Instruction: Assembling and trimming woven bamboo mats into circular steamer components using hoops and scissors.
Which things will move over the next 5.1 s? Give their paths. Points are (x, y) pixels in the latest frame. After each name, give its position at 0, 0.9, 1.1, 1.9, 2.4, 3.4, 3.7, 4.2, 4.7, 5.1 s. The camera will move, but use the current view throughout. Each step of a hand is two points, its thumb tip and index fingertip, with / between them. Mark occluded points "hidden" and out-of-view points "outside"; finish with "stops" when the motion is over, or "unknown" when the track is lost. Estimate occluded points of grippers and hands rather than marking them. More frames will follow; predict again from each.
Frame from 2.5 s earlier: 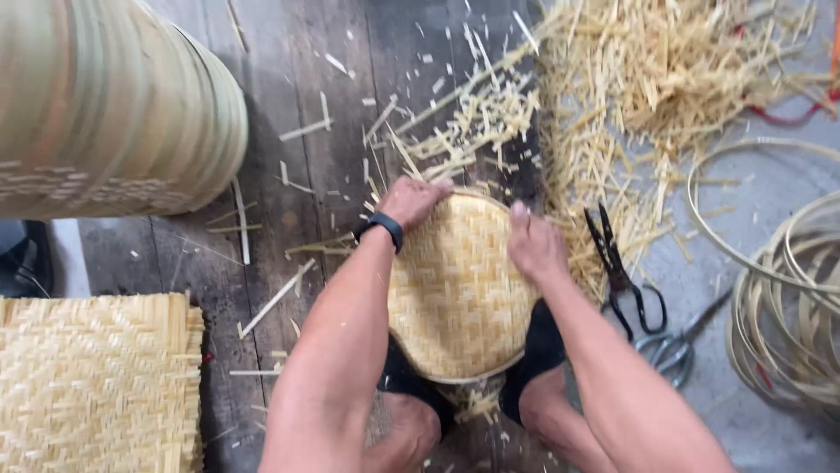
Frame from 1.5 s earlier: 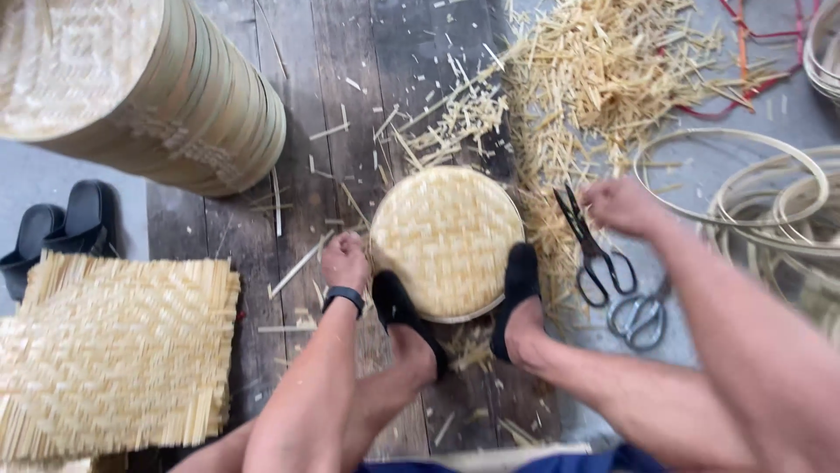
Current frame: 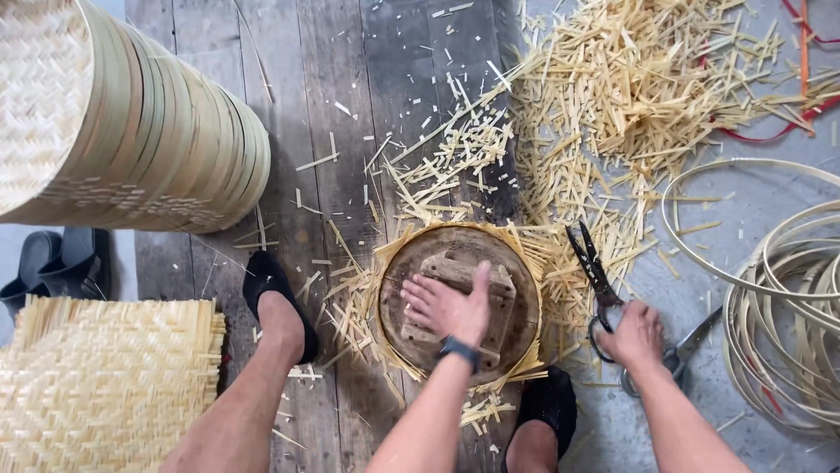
round wooden mold with woven bamboo mat and hoop: (459, 305) (454, 299) (454, 301) (455, 303) (452, 309) (444, 309) (445, 314) (443, 309) (445, 310) (451, 311)
black scissors: (601, 289) (557, 280) (558, 265) (555, 287) (563, 276) (546, 268) (529, 270) (519, 256) (517, 261) (549, 271)
left hand: (482, 268)/(407, 276) (504, 306)/(460, 254) (505, 307)/(460, 255) (501, 321)/(471, 260) (491, 340)/(479, 272) (500, 321)/(451, 276) (504, 329)/(455, 279) (493, 345)/(462, 283) (481, 362)/(469, 294) (501, 313)/(434, 266)
right hand: (601, 327)/(626, 306) (575, 298)/(599, 301) (571, 278)/(591, 275) (579, 307)/(597, 315) (591, 282)/(599, 285) (569, 279)/(583, 283) (549, 288)/(568, 277) (543, 275)/(567, 258) (549, 275)/(562, 259) (570, 283)/(586, 275)

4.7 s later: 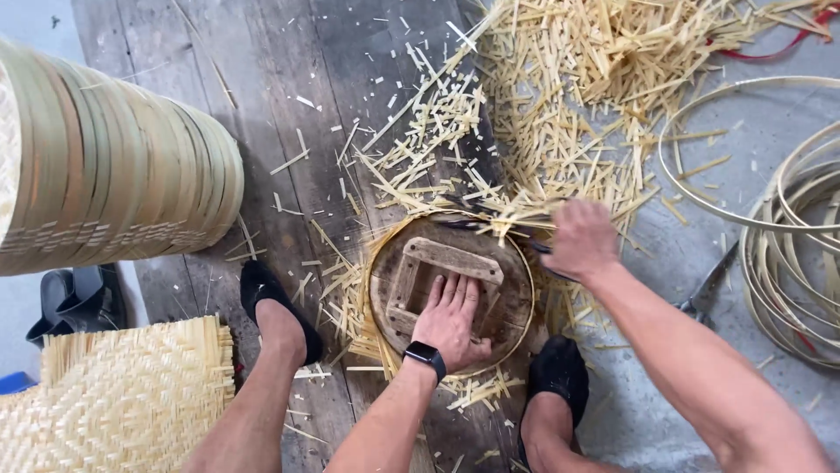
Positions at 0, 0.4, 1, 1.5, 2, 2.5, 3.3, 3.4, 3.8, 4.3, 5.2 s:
black scissors: (520, 233) (556, 238) (538, 229) (537, 230) (534, 240) (544, 267) (553, 240) (542, 243) (537, 238) (554, 247) (537, 239)
left hand: (488, 343)/(469, 275) (501, 292)/(425, 253) (498, 300)/(441, 244) (490, 321)/(454, 250) (484, 343)/(474, 264) (489, 263)/(431, 264) (508, 288)/(442, 260) (507, 288)/(442, 261) (510, 304)/(454, 261) (516, 305)/(457, 261) (507, 331)/(469, 268)
right hand: (556, 243)/(569, 223) (580, 249)/(598, 237) (555, 249)/(586, 235) (554, 240)/(577, 229) (560, 265)/(580, 242) (559, 296)/(585, 278) (584, 253)/(603, 249) (564, 261)/(592, 244) (569, 252)/(583, 246) (587, 257)/(603, 261) (557, 268)/(580, 237)

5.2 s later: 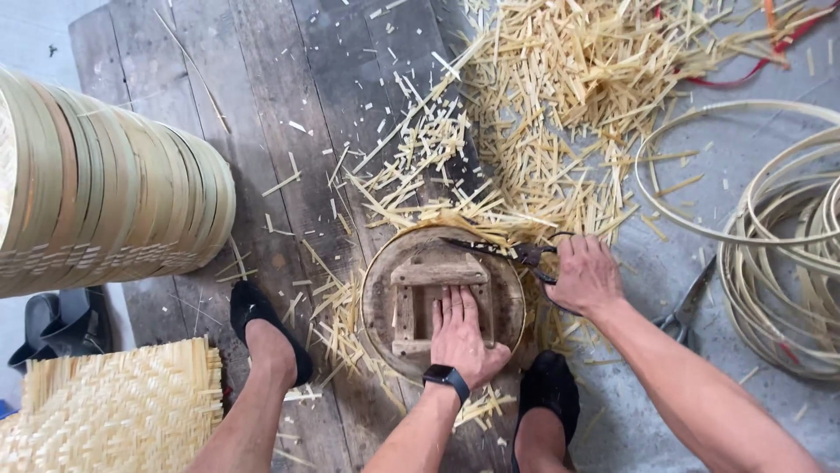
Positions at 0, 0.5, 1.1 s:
left hand: (498, 347)/(458, 286) (501, 350)/(463, 287) (491, 368)/(472, 300)
right hand: (545, 282)/(565, 252) (541, 288)/(570, 261) (541, 265)/(566, 246)

